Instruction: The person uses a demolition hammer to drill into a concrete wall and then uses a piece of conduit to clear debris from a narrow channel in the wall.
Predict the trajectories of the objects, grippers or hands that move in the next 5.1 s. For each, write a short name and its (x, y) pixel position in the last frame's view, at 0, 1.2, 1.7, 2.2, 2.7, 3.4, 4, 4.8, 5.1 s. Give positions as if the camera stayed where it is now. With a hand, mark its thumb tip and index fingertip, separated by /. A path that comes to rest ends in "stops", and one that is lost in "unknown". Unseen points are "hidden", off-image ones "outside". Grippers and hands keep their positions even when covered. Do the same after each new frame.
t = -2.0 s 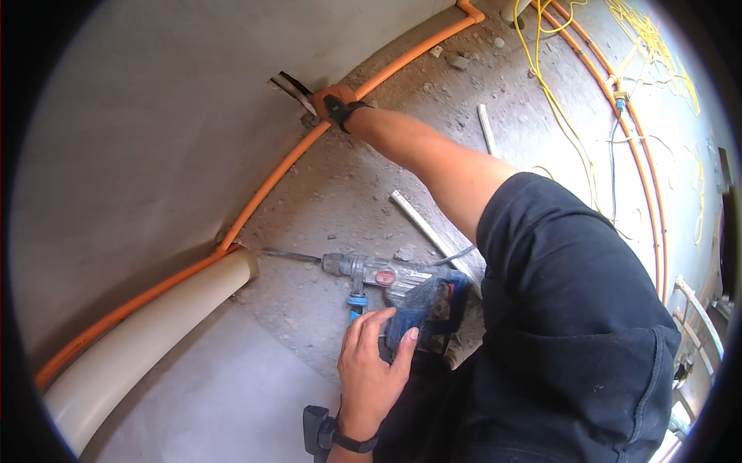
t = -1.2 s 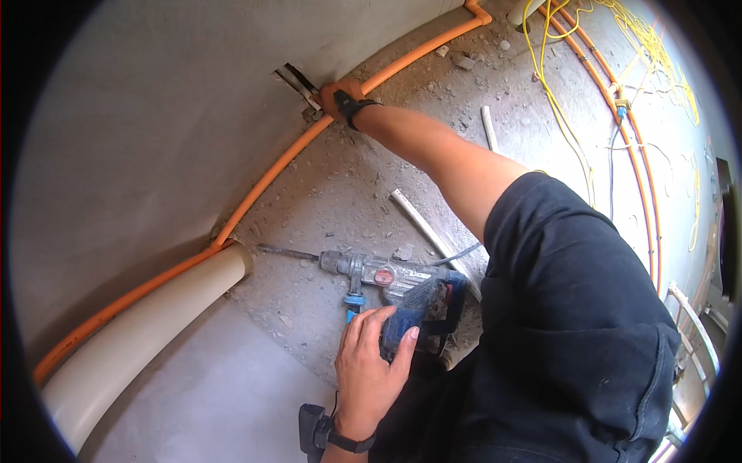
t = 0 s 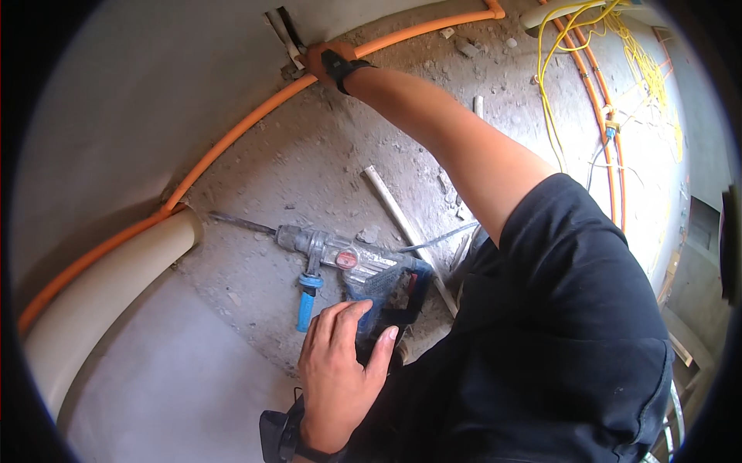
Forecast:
left hand: (386, 332)/(365, 306) (418, 340)/(399, 310) (409, 338)/(388, 309) (405, 324)/(386, 297) (402, 324)/(383, 295) (397, 328)/(377, 302) (403, 334)/(382, 311) stops
right hand: (296, 57)/(314, 62) (443, 15)/(450, 17) (312, 90)/(303, 75) (345, 56)/(345, 40) (357, 42)/(363, 28) (336, 49)/(342, 39) (332, 55)/(335, 46) (333, 50)/(345, 43) (333, 52)/(343, 47)

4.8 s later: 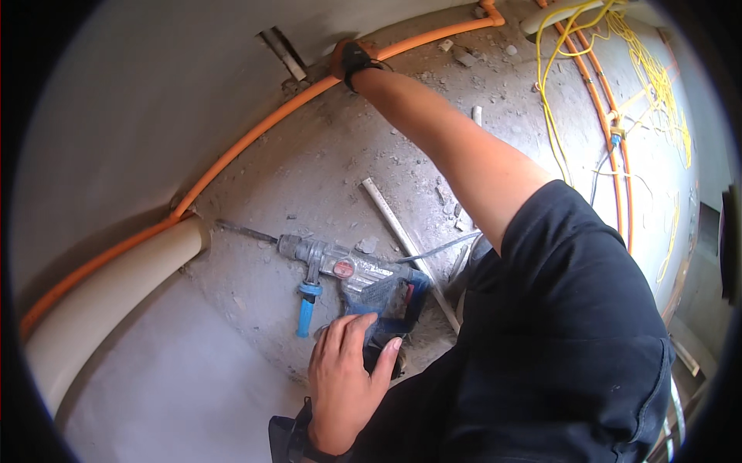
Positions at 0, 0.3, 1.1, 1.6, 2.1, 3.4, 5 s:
short white conduit piece: (478, 117) (478, 117) (478, 117) (478, 117) (478, 117) hidden (359, 46)
left hand: (391, 343)/(371, 319) (391, 343)/(371, 319) (387, 334)/(369, 306) (381, 342)/(364, 312) (380, 349)/(365, 321) (383, 344)/(367, 316) (390, 358)/(373, 331)
right hand: (333, 64)/(345, 56) (333, 65)/(343, 60) (418, 41)/(422, 32) (390, 82)/(377, 73) (470, 159)/(493, 165) (309, 62)/(290, 57) (347, 38)/(350, 40)

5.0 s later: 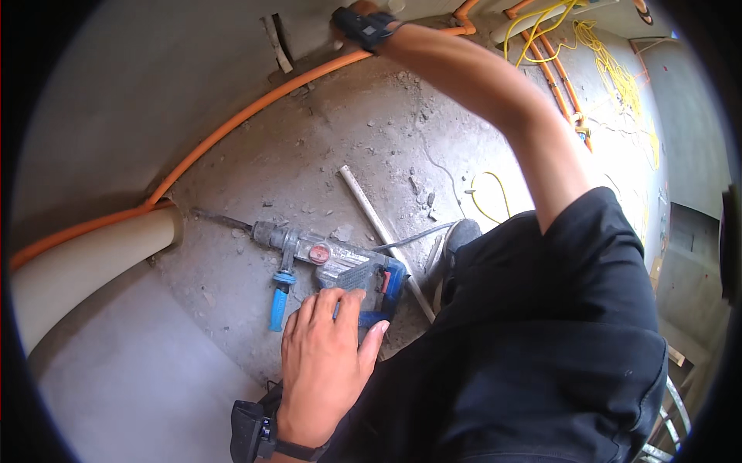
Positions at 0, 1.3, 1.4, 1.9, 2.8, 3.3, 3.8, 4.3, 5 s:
short white conduit piece: (345, 42) (385, 31) (364, 35) (316, 62) (340, 86) (345, 78) (318, 61) (307, 65) (332, 75)
right hand: (332, 37)/(335, 39) (372, 37)/(365, 32) (371, 42)/(364, 38) (313, 45)/(306, 43) (362, 90)/(344, 78) (362, 71)/(353, 72) (335, 55)/(332, 54) (317, 54)/(316, 51) (346, 69)/(338, 66)

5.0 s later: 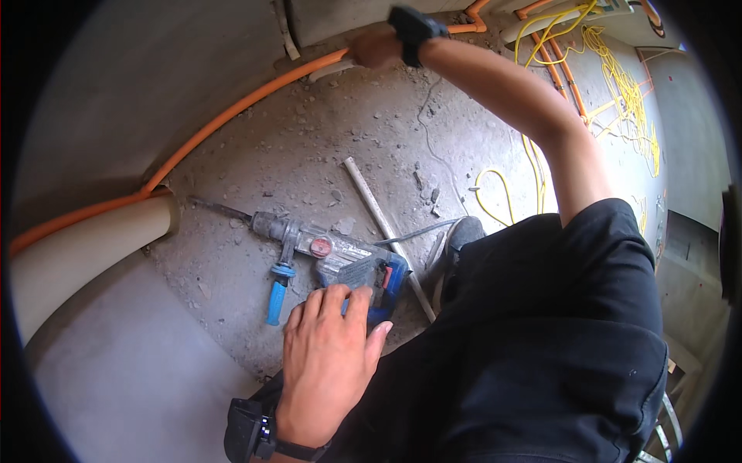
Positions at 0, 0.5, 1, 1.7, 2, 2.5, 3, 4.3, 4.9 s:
short white conduit piece: (343, 64) (343, 86) (347, 78) (339, 89) (332, 90) (340, 90) (363, 111) (383, 161) (401, 122)
left hand: (383, 327)/(365, 295) (386, 322)/(371, 287) (374, 320)/(361, 285) (376, 313)/(361, 279) (386, 319)/(371, 284) (379, 316)/(366, 281) (378, 316)/(365, 280) (370, 327)/(355, 291) (369, 329)/(354, 293)
right hand: (354, 59)/(345, 56) (354, 98)/(345, 86) (355, 70)/(346, 71) (351, 92)/(339, 81) (345, 102)/(335, 88) (365, 105)/(347, 97) (386, 139)/(374, 119) (418, 174)/(395, 160) (413, 142)/(403, 126)

